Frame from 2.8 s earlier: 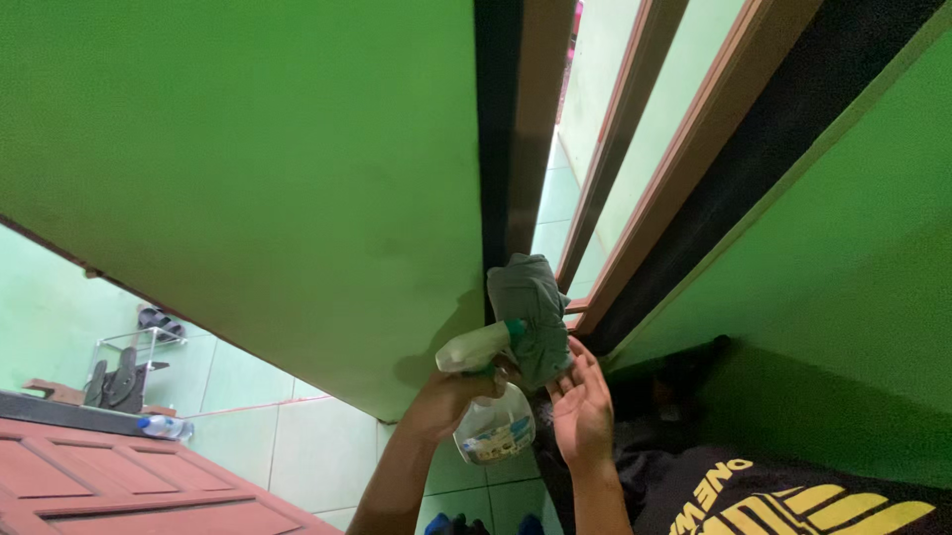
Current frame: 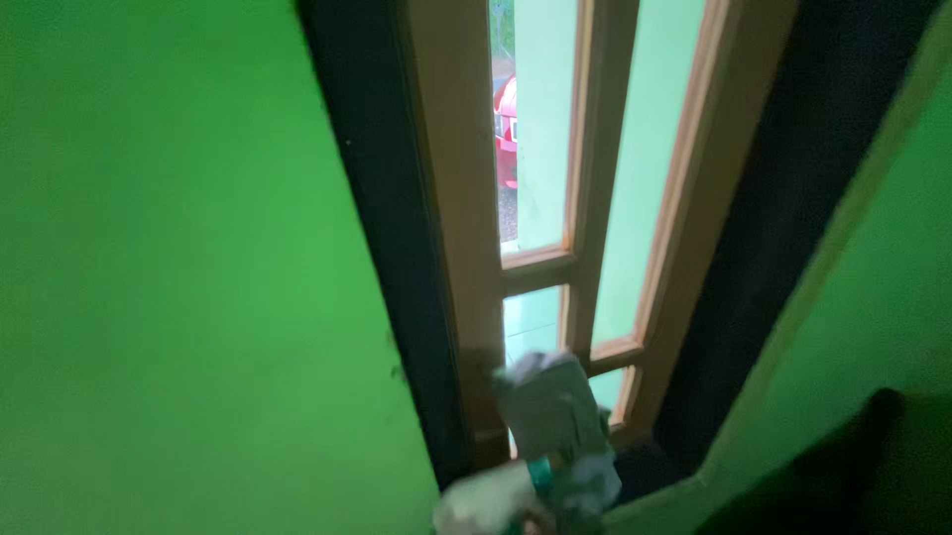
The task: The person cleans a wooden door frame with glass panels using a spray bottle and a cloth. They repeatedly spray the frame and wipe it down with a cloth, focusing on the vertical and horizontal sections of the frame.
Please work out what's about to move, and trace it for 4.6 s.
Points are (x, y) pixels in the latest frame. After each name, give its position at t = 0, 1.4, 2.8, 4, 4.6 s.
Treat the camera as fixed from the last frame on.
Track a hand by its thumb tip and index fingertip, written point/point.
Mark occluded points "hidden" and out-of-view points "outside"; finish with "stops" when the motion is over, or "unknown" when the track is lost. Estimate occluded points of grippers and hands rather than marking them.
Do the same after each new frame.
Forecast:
clear spray bottle with teal nozzle: (494, 505) outside (478, 482) (531, 451) (548, 454)
gray cleaning cloth: (558, 427) (633, 432) (508, 220) (660, 210) (637, 294)
left hand: (529, 526)/(537, 501) (528, 485)/(512, 430) (506, 376)/(488, 324) (581, 348)/(562, 324) (596, 373)/(574, 345)

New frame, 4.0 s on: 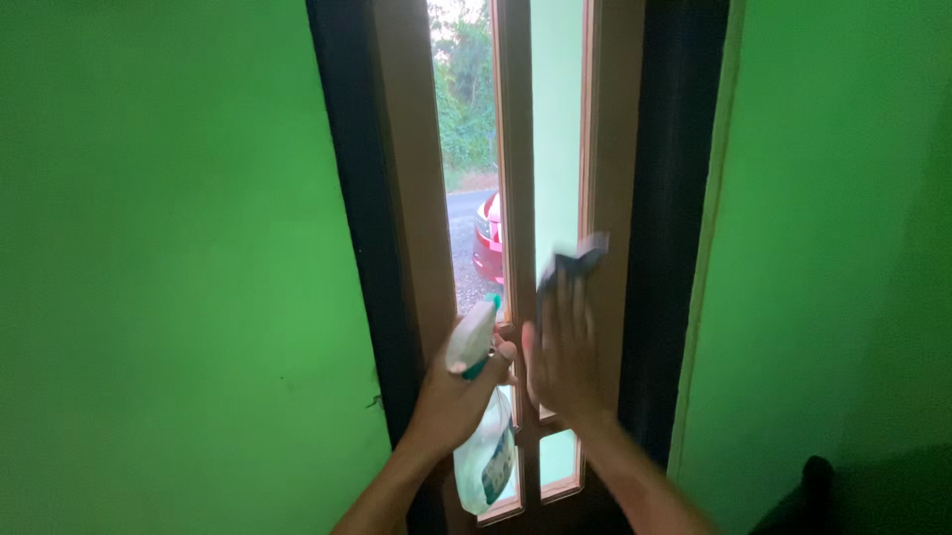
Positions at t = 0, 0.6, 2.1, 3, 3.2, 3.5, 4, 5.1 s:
gray cleaning cloth: (570, 270) (570, 330) (570, 249) (569, 257) (568, 253) (568, 316) (564, 326) (558, 353)
left hand: (511, 348)/(504, 338) (518, 362)/(511, 350) (512, 364)/(503, 344) (513, 364)/(507, 344) (514, 369)/(506, 346) (516, 369)/(509, 351) (517, 372)/(509, 353) (509, 378)/(504, 355)
right hand: (526, 322)/(550, 272) (561, 369)/(559, 332) (555, 310)/(554, 274) (565, 310)/(560, 276) (557, 307)/(555, 274) (563, 358)/(559, 326) (558, 359)/(555, 324) (553, 378)/(550, 355)

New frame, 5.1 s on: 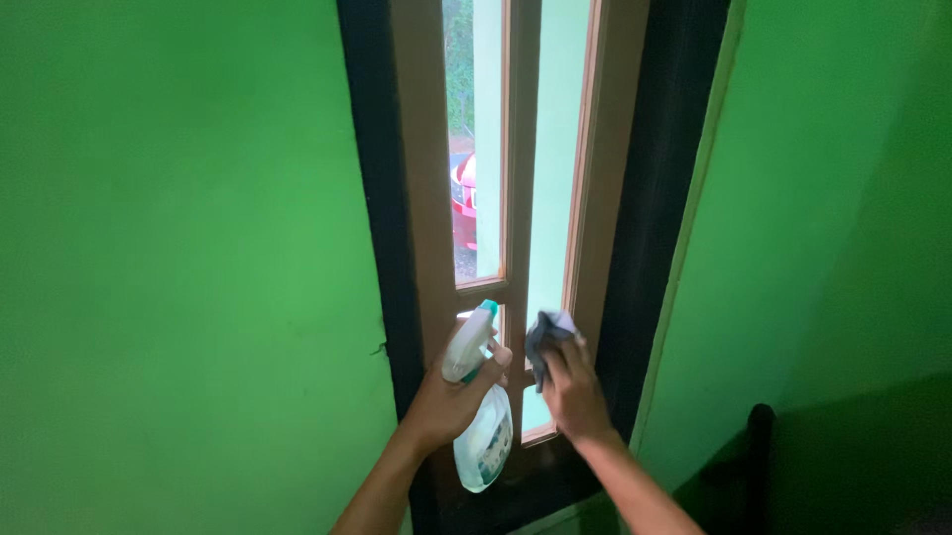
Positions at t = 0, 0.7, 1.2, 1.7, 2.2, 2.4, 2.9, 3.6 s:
clear spray bottle with teal nozzle: (479, 403) (480, 417) (479, 421) (481, 421) (481, 418) (491, 421) (498, 423) (496, 429)
gray cleaning cloth: (547, 334) (557, 234) (521, 237) (511, 208) (598, 257) (568, 260) (573, 259) (563, 315)
left hand: (506, 357)/(499, 334) (508, 367)/(502, 351) (503, 366)/(498, 354) (504, 368)/(501, 347) (513, 363)/(507, 338) (520, 366)/(514, 338) (522, 367)/(519, 355) (520, 369)/(516, 348)
right hand: (541, 358)/(540, 335) (542, 299)/(545, 274) (519, 288)/(522, 264) (500, 266)/(500, 242) (580, 275)/(580, 260) (557, 309)/(557, 279) (548, 313)/(555, 283) (550, 340)/(556, 308)

